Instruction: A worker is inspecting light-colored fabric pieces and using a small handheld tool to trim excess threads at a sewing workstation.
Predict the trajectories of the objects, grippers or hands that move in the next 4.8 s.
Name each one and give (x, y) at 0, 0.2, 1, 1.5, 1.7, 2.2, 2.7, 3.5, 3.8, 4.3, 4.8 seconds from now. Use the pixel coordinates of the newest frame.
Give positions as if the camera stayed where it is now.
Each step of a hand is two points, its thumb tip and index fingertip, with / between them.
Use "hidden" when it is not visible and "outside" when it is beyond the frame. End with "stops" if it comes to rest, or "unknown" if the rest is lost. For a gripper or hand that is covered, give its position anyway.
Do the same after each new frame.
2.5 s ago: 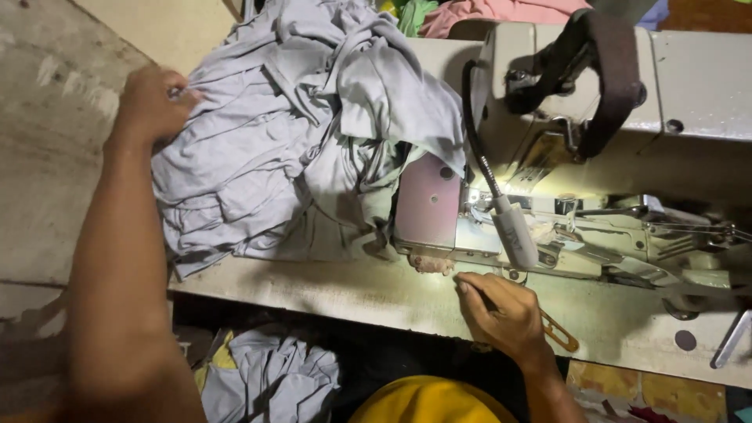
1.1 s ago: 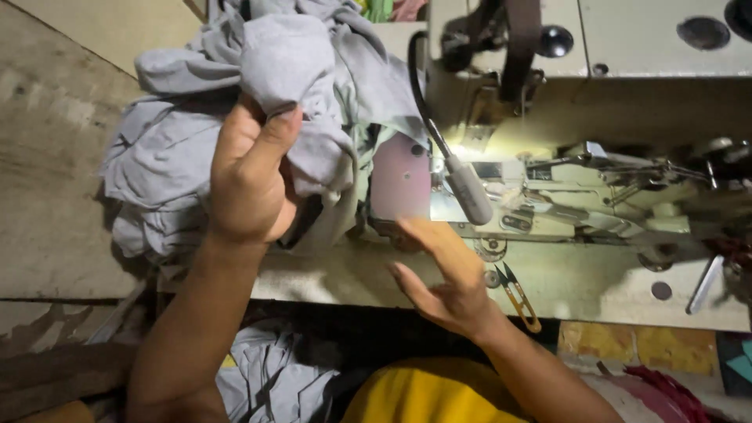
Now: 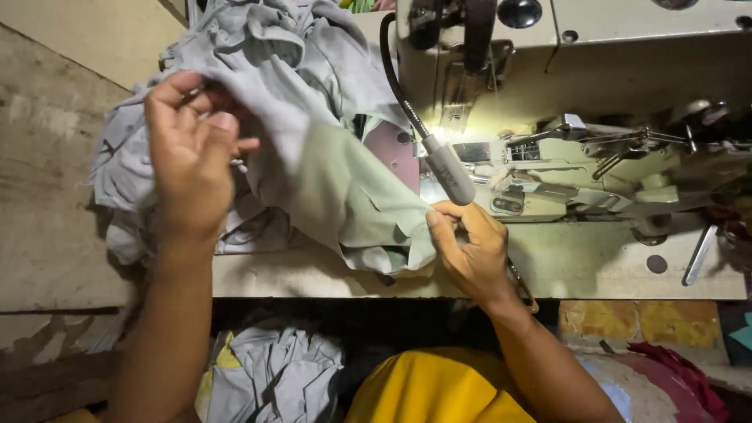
light grey fabric garment: (335, 182) (357, 191) (350, 180) (262, 240) (356, 231) (365, 246) (368, 245) (363, 253) (363, 250) (358, 249) (355, 247)
left hand: (228, 117)/(204, 88) (297, 157)/(298, 151) (340, 196)/(341, 188) (223, 132)/(217, 118) (356, 158)/(360, 160) (402, 195)/(404, 179) (413, 179)/(413, 171) (403, 188)/(400, 172) (403, 186)/(403, 175) (379, 177)/(387, 167) (356, 157)/(347, 162)
right hand: (434, 215)/(434, 212) (433, 212)/(435, 207) (349, 243)/(348, 217) (336, 313)/(337, 312) (414, 274)/(415, 289) (420, 202)/(420, 191) (422, 195)/(425, 183) (404, 183)/(403, 173) (408, 183)/(406, 178) (398, 204)/(396, 191) (391, 205)/(376, 194)

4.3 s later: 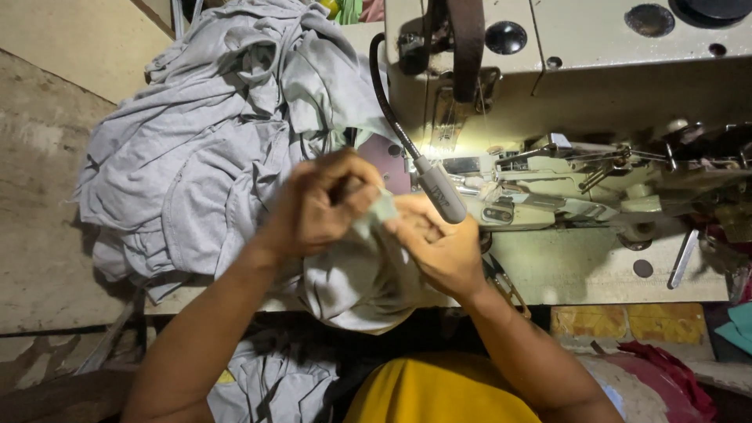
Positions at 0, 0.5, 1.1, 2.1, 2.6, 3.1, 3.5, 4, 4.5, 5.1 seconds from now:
light grey fabric garment: (353, 264) (349, 266) (356, 278) (373, 258) (375, 267) (371, 266) (370, 272) (370, 266) (376, 270) (346, 243)
left hand: (371, 195)/(378, 185) (348, 178)/(339, 183) (371, 211)/(375, 211) (407, 183)/(401, 186) (419, 202)/(412, 199) (409, 203)/(407, 205) (415, 217)/(414, 211) (406, 201)/(409, 197) (418, 182)/(397, 183) (435, 235)/(424, 192)
right hand: (391, 221)/(388, 208) (384, 223)/(369, 211) (382, 211)/(375, 208) (425, 255)/(426, 254) (422, 239)/(424, 227) (417, 212)/(424, 220) (419, 211)/(421, 213) (407, 238)/(402, 230) (421, 258)/(421, 258) (438, 250)/(434, 248)

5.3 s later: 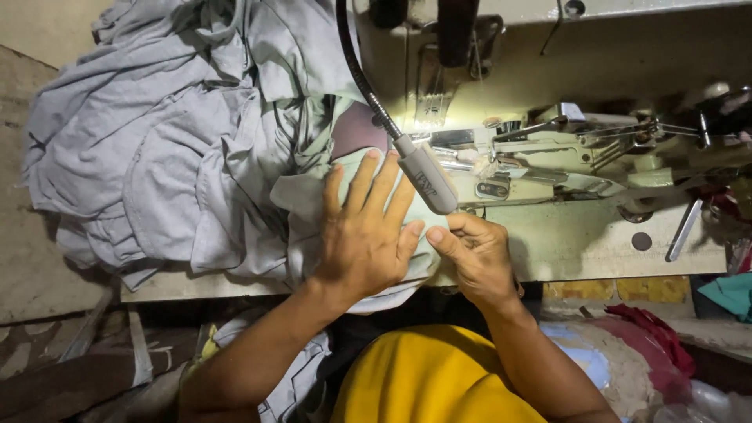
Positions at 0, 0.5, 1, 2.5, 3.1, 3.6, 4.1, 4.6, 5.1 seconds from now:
light grey fabric garment: (320, 229) (344, 221) (355, 253) (334, 244) (338, 229) (334, 246) (332, 218) (329, 233) (334, 235)
left hand: (422, 222)/(411, 170) (394, 235)/(380, 192) (290, 258)/(297, 268) (249, 172)/(245, 174) (319, 239)/(292, 204) (243, 268)/(253, 266) (324, 255)/(305, 229) (274, 247)/(281, 221) (289, 234)/(288, 224)
right hand: (429, 228)/(425, 228) (421, 224)/(416, 227) (422, 264)/(433, 282) (409, 266)/(415, 275) (400, 214)/(411, 229) (411, 288)/(403, 291) (414, 230)/(409, 229) (397, 243)/(386, 255) (418, 235)/(407, 255)

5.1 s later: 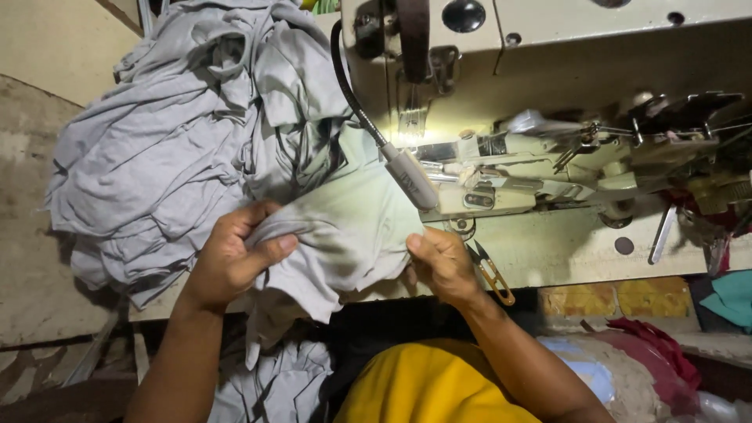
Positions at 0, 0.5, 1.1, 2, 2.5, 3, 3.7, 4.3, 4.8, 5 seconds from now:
light grey fabric garment: (335, 241) (317, 245) (341, 234) (284, 229) (294, 238) (292, 244) (290, 262) (312, 203) (322, 227) (322, 228)
left hand: (294, 239)/(293, 230) (250, 202)/(272, 190) (309, 281)/(291, 242) (187, 220)/(203, 180) (219, 240)/(221, 213) (232, 231)/(229, 210) (217, 229)/(213, 194) (347, 238)/(361, 215) (333, 180)/(339, 200) (334, 185)/(336, 212)
right hand: (413, 241)/(403, 260) (411, 260)/(403, 275) (413, 228)/(404, 241) (415, 223)/(406, 241) (706, 212)/(679, 198) outside (469, 237)/(461, 226) (410, 236)/(394, 225) (372, 231)/(373, 194) (370, 217)/(367, 207)

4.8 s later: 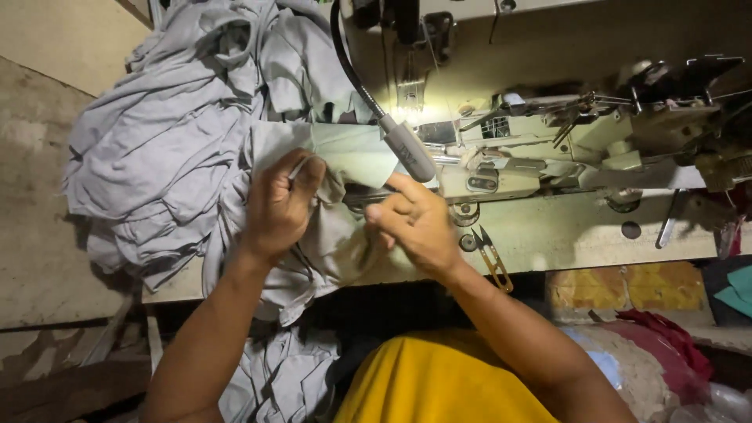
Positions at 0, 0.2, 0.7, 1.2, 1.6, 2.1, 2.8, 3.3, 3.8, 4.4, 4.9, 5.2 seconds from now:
light grey fabric garment: (323, 206) (323, 206) (343, 194) (339, 188) (329, 212) (327, 221) (300, 249) (319, 205) (311, 206) (321, 212) (338, 198) (346, 191)
left hand: (333, 158)/(339, 178) (333, 161)/(336, 189) (349, 215)/(354, 225) (353, 202)/(355, 197) (283, 212)/(289, 192) (288, 217)/(298, 227) (267, 193)/(286, 193) (319, 203)/(294, 162) (304, 141)/(319, 141) (332, 172)/(336, 188) (390, 191)/(396, 190) (385, 198)/(389, 199)
right hand: (373, 211)/(374, 176) (370, 197)/(368, 187) (413, 252)/(410, 262) (400, 203)/(392, 214) (403, 207)/(396, 196) (409, 210)/(399, 202) (408, 209)/(398, 198) (377, 223)/(364, 201) (395, 194)/(386, 169) (386, 172)/(375, 184) (412, 202)/(404, 208) (416, 204)/(410, 220)

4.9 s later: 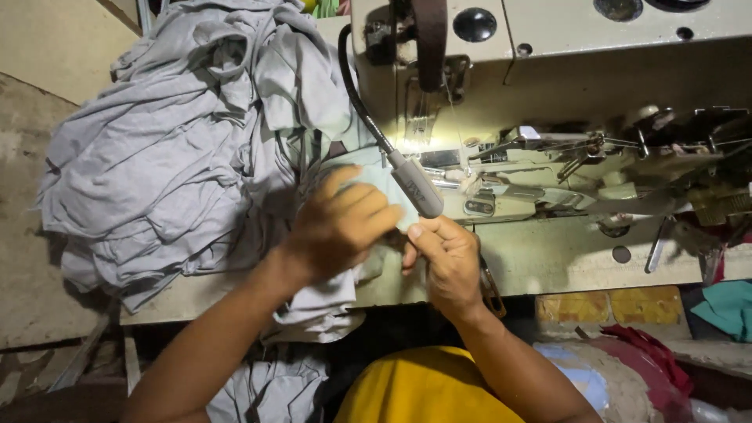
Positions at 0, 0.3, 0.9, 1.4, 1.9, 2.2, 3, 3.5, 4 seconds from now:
light grey fabric garment: (335, 223) (343, 216) (334, 213) (328, 218) (327, 222) (327, 229) (335, 247) (332, 246) (322, 251)
orange-handled thread snips: (490, 288) (490, 288) (490, 288) (490, 288) (490, 288) (490, 288) (490, 267) (482, 259) (353, 216)
left hand: (388, 218)/(395, 217) (384, 225)/(388, 226) (383, 210)/(402, 200) (387, 223)/(405, 204) (379, 225)/(398, 201) (367, 209)/(387, 183) (366, 170)/(355, 166) (338, 166)/(333, 164) (350, 213)/(358, 212)
right hand: (410, 227)/(401, 232) (414, 230)/(407, 245) (429, 209)/(420, 216) (432, 214)/(431, 234) (425, 228)/(411, 209) (423, 232)/(416, 216) (490, 273)/(497, 265) (487, 254)/(478, 244) (376, 199)/(379, 181)

